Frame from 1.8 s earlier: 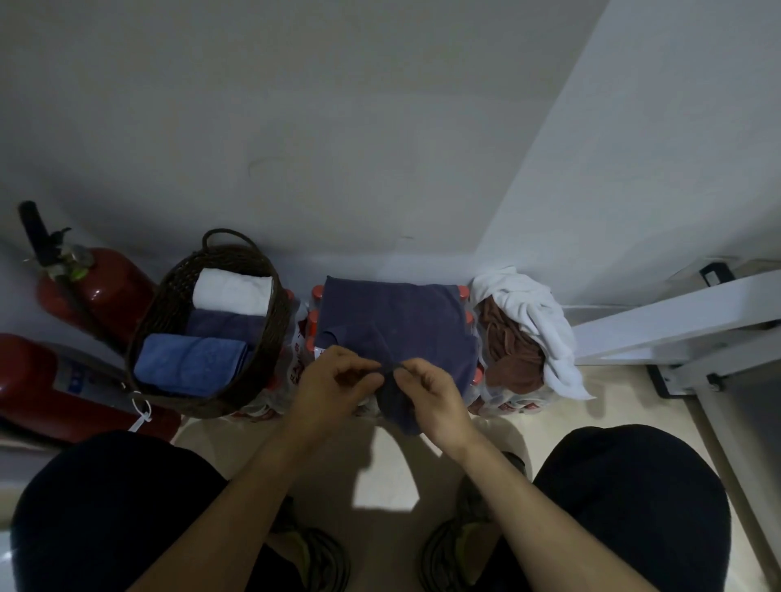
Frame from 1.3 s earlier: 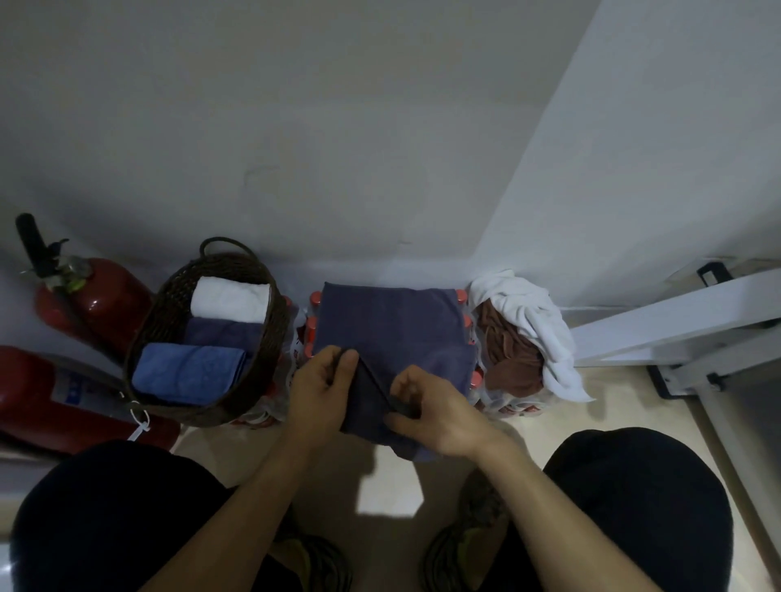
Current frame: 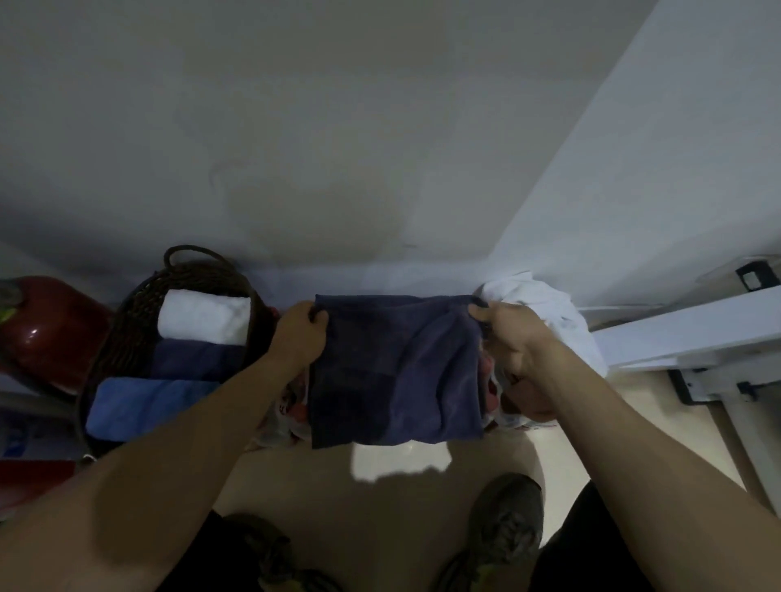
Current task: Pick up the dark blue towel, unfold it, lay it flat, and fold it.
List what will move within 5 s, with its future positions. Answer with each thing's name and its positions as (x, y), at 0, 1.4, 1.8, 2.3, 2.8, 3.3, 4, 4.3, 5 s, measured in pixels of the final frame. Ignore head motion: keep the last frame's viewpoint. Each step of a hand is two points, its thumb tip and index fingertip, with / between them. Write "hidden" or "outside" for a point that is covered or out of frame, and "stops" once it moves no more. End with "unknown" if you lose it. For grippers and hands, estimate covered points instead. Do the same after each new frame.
left hand: (321, 307)/(321, 315) (319, 300)/(310, 301) (323, 302)/(322, 297) (321, 302)/(318, 307) (350, 305)/(341, 291) (342, 370)/(333, 369) (317, 476)/(302, 473) (316, 474)/(306, 479) (386, 336)/(381, 322)
right hand: (466, 312)/(460, 308) (455, 307)/(462, 299) (462, 302)/(464, 307) (463, 302)/(469, 309) (355, 301)/(356, 284) (346, 292)/(346, 298) (332, 301)/(333, 301) (326, 297)/(331, 289) (472, 385)/(488, 391)

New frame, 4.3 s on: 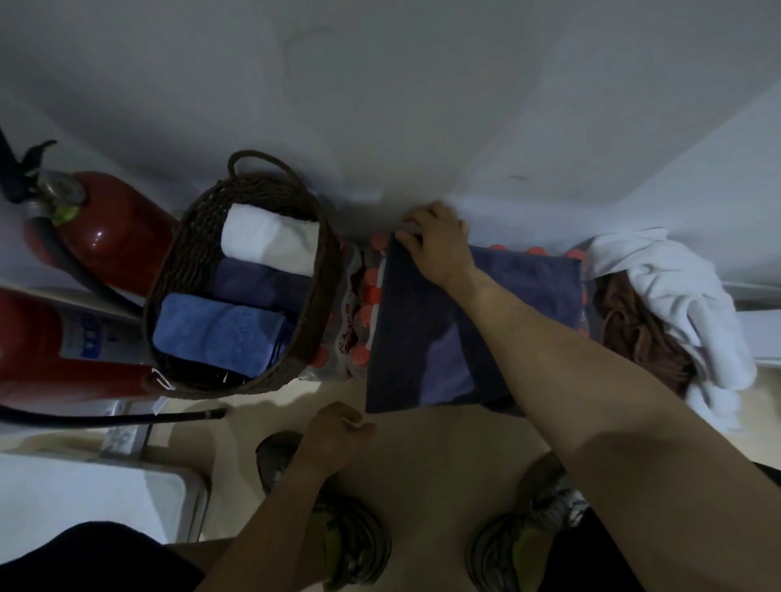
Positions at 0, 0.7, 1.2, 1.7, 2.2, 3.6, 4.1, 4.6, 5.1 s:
dark blue towel: (461, 330) (476, 331) (477, 326) (484, 339) (487, 345) (481, 363) (481, 376) (501, 347) (488, 322)
left hand: (374, 422)/(363, 424) (470, 289)/(465, 270) (541, 321)/(559, 284) (534, 321)/(564, 276) (546, 323)/(571, 272) (394, 402)/(385, 398) (380, 405)/(366, 398) (374, 314)/(388, 319) (402, 279)/(392, 292)
right hand: (403, 232)/(408, 223) (568, 360)/(585, 371) (537, 399)/(551, 401) (566, 414)/(571, 437) (564, 418)/(580, 457) (576, 443)/(579, 439) (588, 492)/(576, 479) (618, 394)/(610, 364) (594, 307)/(603, 334)

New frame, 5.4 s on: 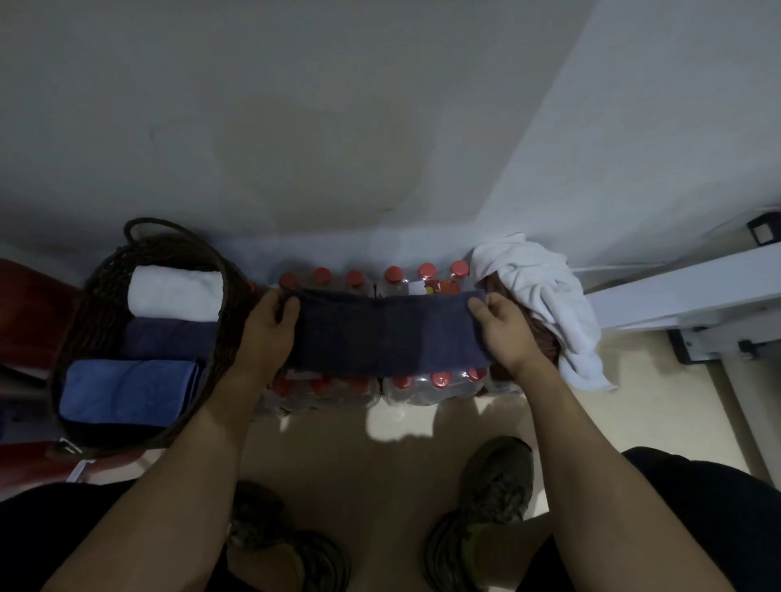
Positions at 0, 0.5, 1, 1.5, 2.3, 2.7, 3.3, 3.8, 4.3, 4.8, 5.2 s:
dark blue towel: (386, 334) (386, 335) (385, 334) (372, 359) (374, 352) (377, 354) (403, 356) (330, 362) (348, 358) (345, 362) (419, 407)
left hand: (293, 297)/(295, 297) (297, 305)/(291, 311) (305, 321)/(291, 337) (290, 357)/(270, 352) (334, 362)/(321, 329) (331, 360)/(320, 330) (355, 365)/(347, 332) (319, 367)/(311, 362) (333, 378)/(321, 386) (366, 355)/(365, 359) (416, 366)/(414, 341)
right hand: (471, 302)/(472, 318) (476, 307)/(475, 319) (461, 322)/(481, 324) (457, 351)/(473, 358) (449, 325)/(464, 342) (459, 321)/(468, 331) (477, 312)/(489, 321) (328, 342)/(343, 334) (342, 365)/(327, 344) (348, 363)/(314, 302) (451, 394)/(438, 381)

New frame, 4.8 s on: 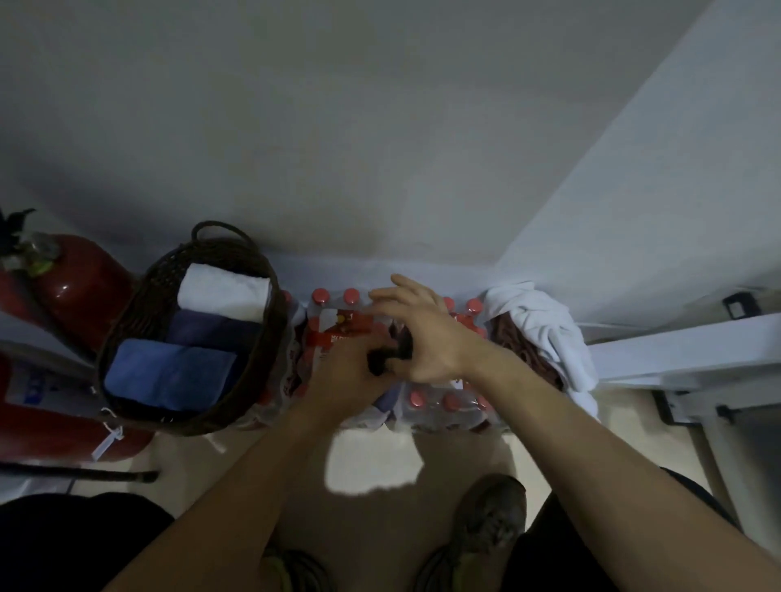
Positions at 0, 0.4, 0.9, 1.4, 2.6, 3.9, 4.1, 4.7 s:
dark blue towel: (384, 366) (439, 415) (457, 383) (449, 380) (452, 382) (433, 364) (369, 357) (209, 311)
left hand: (403, 362)/(402, 365) (446, 377)/(446, 355) (428, 352)/(416, 325) (454, 431)/(450, 396) (438, 372)/(424, 363) (442, 350)/(446, 320) (366, 335)/(373, 315) (167, 296)/(157, 277)
right hand: (387, 367)/(363, 311) (473, 408)/(460, 396) (497, 355)/(506, 353) (479, 428)/(467, 387) (478, 370)/(486, 374) (437, 387)/(440, 367) (395, 371)/(396, 369) (230, 295)/(236, 291)

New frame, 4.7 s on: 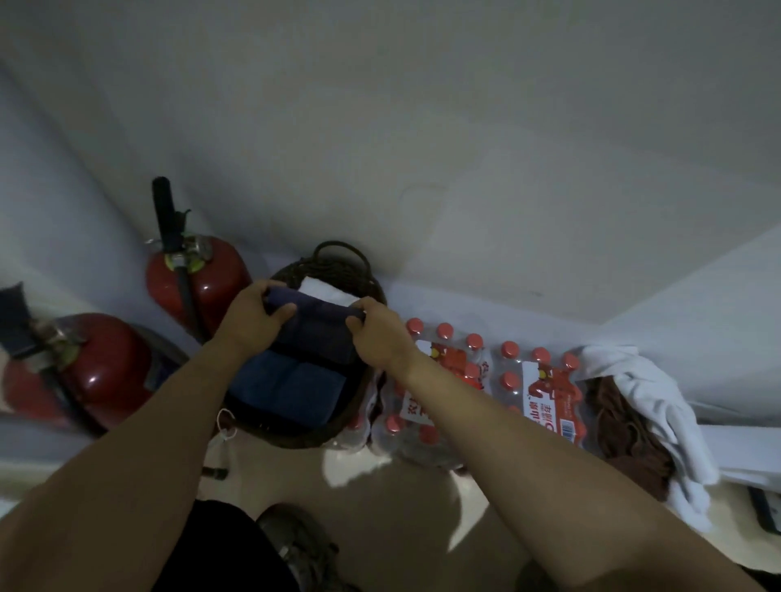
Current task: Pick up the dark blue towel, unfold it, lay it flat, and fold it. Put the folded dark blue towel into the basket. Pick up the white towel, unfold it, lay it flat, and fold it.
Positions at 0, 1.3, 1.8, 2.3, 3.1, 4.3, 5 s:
dark blue towel: (315, 325) (294, 330) stops
white towel: (659, 409) (659, 409) (663, 411) (694, 437) (614, 393) (536, 401) (483, 368)
left hand: (292, 308)/(284, 288) (383, 332)/(381, 332) (630, 454)/(627, 445) (737, 476)/(699, 443) (690, 342)/(676, 354) (580, 382)/(572, 340) (510, 294)/(499, 309)
right hand: (353, 317)/(354, 313) (468, 374)/(464, 367) (687, 449)/(694, 429) (752, 437)/(754, 441) (693, 425)/(705, 339) (590, 322)/(574, 352) (588, 386)/(583, 394)

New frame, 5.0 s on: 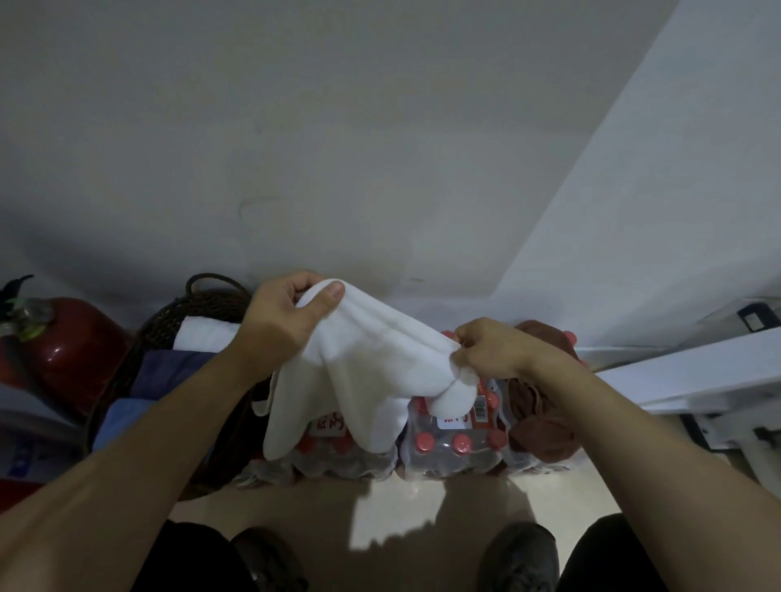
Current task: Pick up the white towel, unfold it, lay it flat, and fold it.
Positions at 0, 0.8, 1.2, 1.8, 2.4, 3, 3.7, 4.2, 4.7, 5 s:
white towel: (364, 364) (384, 375) (343, 356) (390, 354) (471, 405) (442, 400) (437, 381) (427, 385) (426, 389) (436, 393)
left hand: (337, 284)/(336, 301) (371, 338)/(354, 282) (367, 306)/(353, 304) (358, 298)/(346, 300) (345, 405)/(331, 382) (393, 302)/(410, 315) (417, 357)/(402, 356) (391, 364)/(384, 343) (392, 361)/(366, 352) (381, 385)/(374, 381)
right hand: (459, 356)/(454, 364) (414, 295)/(407, 305) (365, 368)/(362, 334) (427, 283)/(452, 313) (565, 318)/(563, 318) (473, 387)/(486, 361) (438, 316)/(442, 310) (462, 299)/(464, 305) (462, 319)/(455, 324) (506, 298)/(495, 303)

